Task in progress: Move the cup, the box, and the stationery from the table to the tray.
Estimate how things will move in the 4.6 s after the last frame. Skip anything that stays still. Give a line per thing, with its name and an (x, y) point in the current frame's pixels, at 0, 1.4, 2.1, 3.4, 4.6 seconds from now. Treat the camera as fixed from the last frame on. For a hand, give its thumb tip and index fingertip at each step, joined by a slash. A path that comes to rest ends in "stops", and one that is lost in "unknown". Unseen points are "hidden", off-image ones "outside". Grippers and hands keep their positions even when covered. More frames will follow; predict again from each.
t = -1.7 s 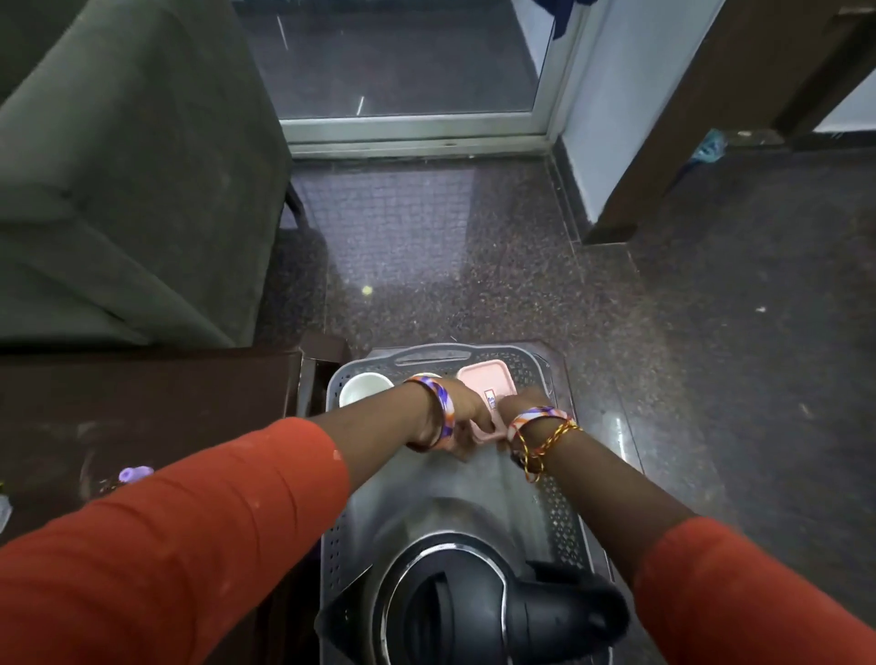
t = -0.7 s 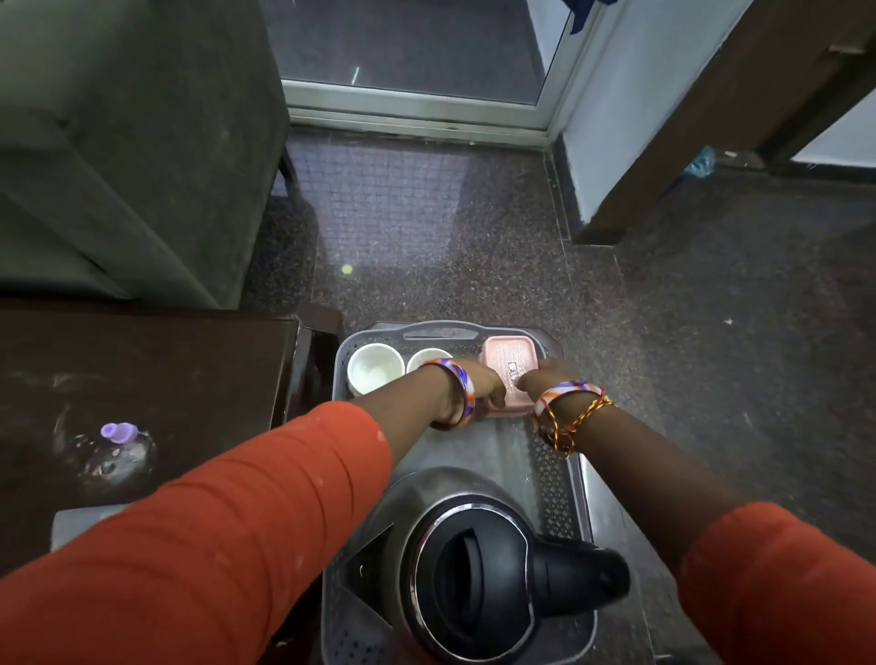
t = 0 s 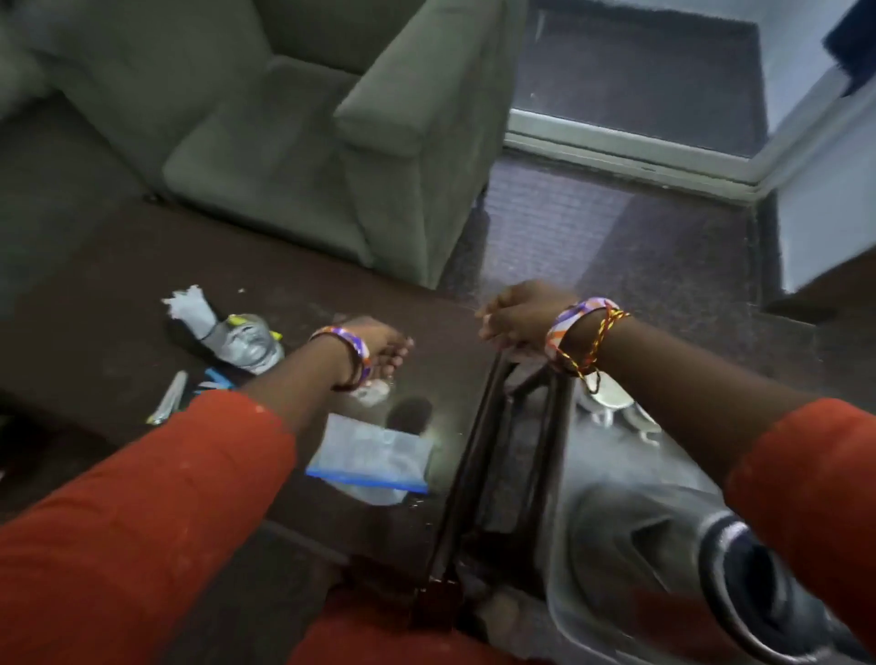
bunch of white and yellow clips: (170, 398) (153, 426) (651, 367) (714, 511) (700, 484)
bunch of blue clips: (216, 380) (195, 419) hidden (730, 519) (747, 503)
left hand: (404, 341)/(411, 348) (187, 453)/(185, 447) (625, 384)/(647, 366) (707, 482)/(713, 483) (680, 465)/(685, 470)
right hand: (488, 320)/(483, 321) (221, 431)/(222, 415) (677, 381)/(656, 370) (733, 518)/(725, 507) (779, 509)/(756, 501)

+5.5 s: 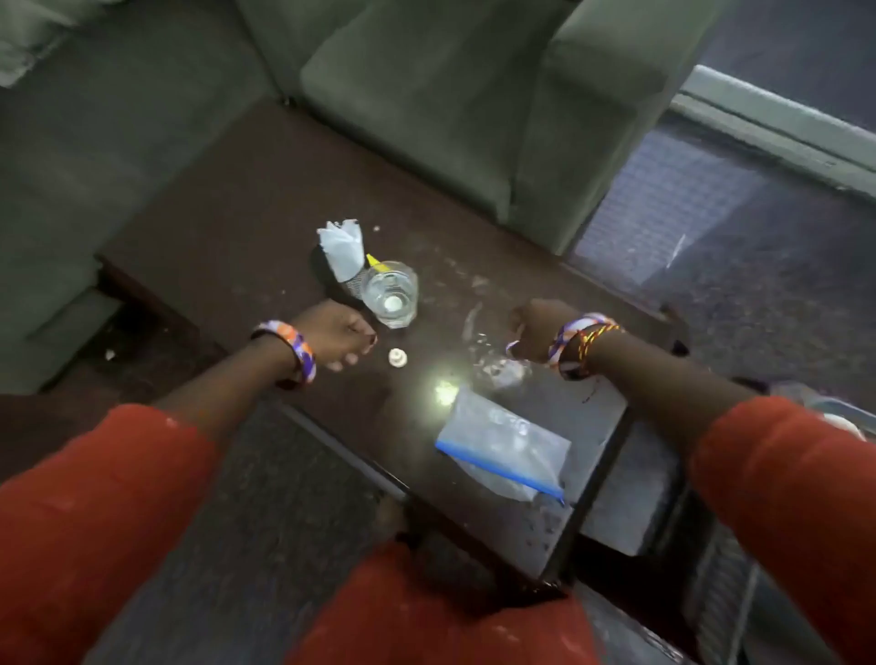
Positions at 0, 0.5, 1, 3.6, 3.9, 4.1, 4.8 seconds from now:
small purple bottle: (512, 348) (676, 379) outside hidden hidden hidden (871, 564)
small cream bottle: (397, 358) (596, 388) (872, 431) hidden hidden hidden (836, 537)
long yellow stick: (379, 265) (379, 265) (379, 265) (379, 265) (416, 261) (470, 272) (542, 351)
left hand: (372, 341)/(375, 348) (412, 358)/(418, 363) outside (297, 211)/(309, 211) (330, 214)/(345, 219) (394, 254)/(408, 260) (504, 408)/(512, 409)
right hand: (517, 348)/(515, 345) (519, 383)/(508, 378) outside (397, 245)/(395, 250) (424, 260)/(414, 259) (472, 277)/(470, 285) (540, 376)/(544, 365)

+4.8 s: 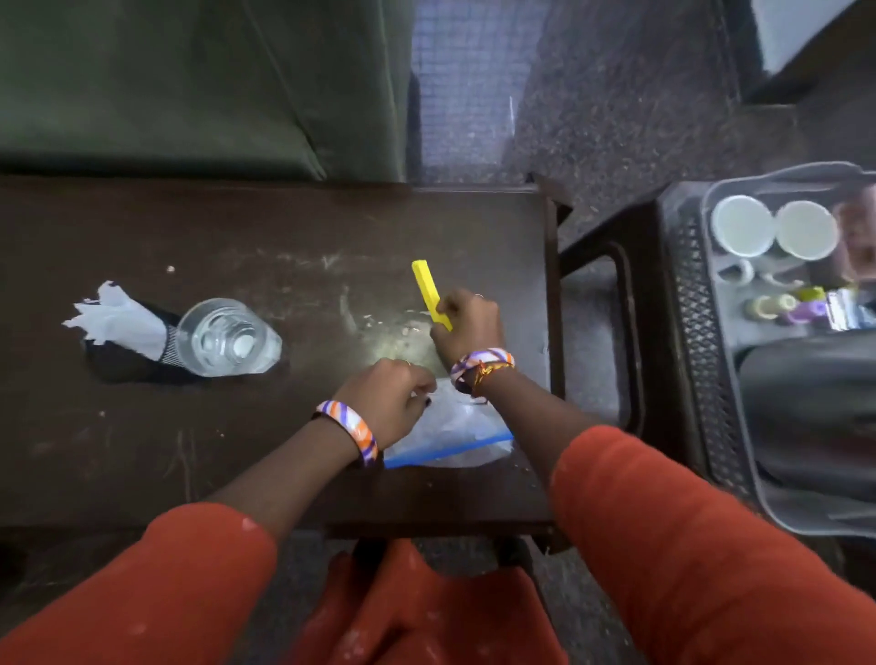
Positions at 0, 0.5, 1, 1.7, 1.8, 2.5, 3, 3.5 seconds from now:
long yellow stick: (431, 296) (761, 268) (711, 309) (724, 320) (726, 322) (740, 333) stops
clear zip bag with blue seal: (452, 428) (452, 428) (452, 428) (460, 378) (506, 332) outside (873, 299) (839, 310)
left hand: (424, 389)/(435, 381) (708, 327)/(719, 330) (500, 343)/(502, 340) (411, 387)/(418, 370) (453, 327)/(461, 312) outside outside/(863, 275) (872, 259)/(794, 291)
right hand: (443, 326)/(441, 311) (781, 325)/(763, 299) (755, 342)/(732, 310) (507, 395)/(507, 384) (566, 353)/(568, 329) outside outside outside

